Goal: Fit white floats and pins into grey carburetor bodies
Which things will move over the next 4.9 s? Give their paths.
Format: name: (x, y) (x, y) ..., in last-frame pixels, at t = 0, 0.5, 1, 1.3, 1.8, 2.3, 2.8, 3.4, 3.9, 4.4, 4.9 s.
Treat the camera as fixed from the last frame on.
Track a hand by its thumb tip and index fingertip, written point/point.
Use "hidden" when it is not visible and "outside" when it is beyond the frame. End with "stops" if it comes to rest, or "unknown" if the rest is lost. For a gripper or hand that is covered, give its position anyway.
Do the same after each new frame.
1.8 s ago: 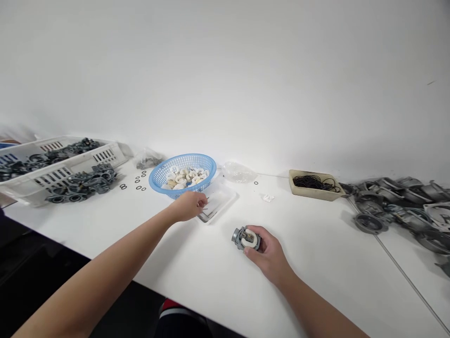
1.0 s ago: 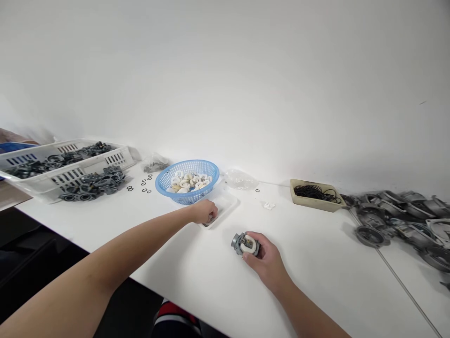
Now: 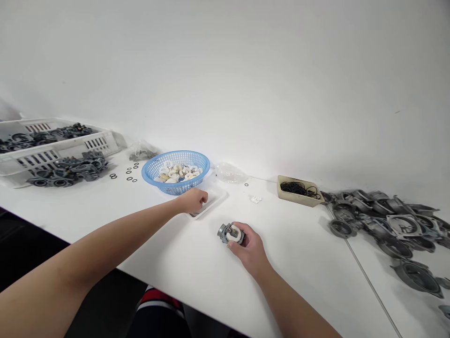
small metal pin: (203, 201) (221, 234) (225, 238) (222, 241) (225, 237) (226, 235) hidden hidden hidden hidden hidden
left hand: (198, 204)/(204, 205) (219, 231)/(224, 232) (221, 237)/(225, 238) (219, 240)/(223, 241) (219, 237)/(224, 237) (221, 237)/(225, 238) (226, 237)/(228, 238) (228, 238)/(232, 226) stops

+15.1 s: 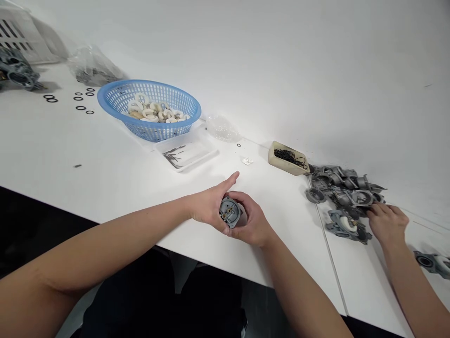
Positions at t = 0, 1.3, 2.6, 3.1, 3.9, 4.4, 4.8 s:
grey carburetor body: (231, 212) (234, 203) (233, 204) (233, 203) (234, 202) (242, 196) (242, 196)
white plastic float: hidden hidden hidden hidden (225, 152) (247, 198) (251, 204)
left hand: (227, 235)/(234, 170) (225, 212)/(240, 192) (150, 102)/(148, 99) unknown
right hand: (225, 233)/(229, 195) (230, 213)/(237, 187) (229, 210)/(235, 189) unknown

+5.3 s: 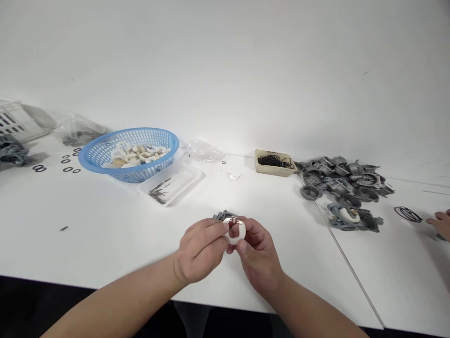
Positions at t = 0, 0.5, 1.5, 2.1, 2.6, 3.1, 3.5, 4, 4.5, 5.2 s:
grey carburetor body: (224, 220) (227, 227) (226, 229) (228, 228) (228, 229) (228, 228) (228, 228) (228, 227) (227, 227) (225, 225)
white plastic float: (236, 231) (243, 221) (228, 225) (242, 215) (229, 225) stops
left hand: (225, 235)/(229, 241) (219, 219)/(219, 212) (216, 211)/(224, 216) (217, 212)/(224, 218) (217, 212)/(224, 218) (217, 212)/(224, 217) (217, 212)/(223, 218) (217, 212)/(223, 217) (216, 212)/(223, 217) (166, 182)/(173, 182)
right hand: (240, 241)/(236, 235) (238, 230)/(246, 220) (231, 230)/(225, 217) (246, 209)/(239, 214) (232, 215)/(233, 225) (229, 232)/(237, 206) (228, 233)/(235, 210) (227, 230)/(235, 209) (227, 230)/(233, 210) (227, 229)/(230, 212)

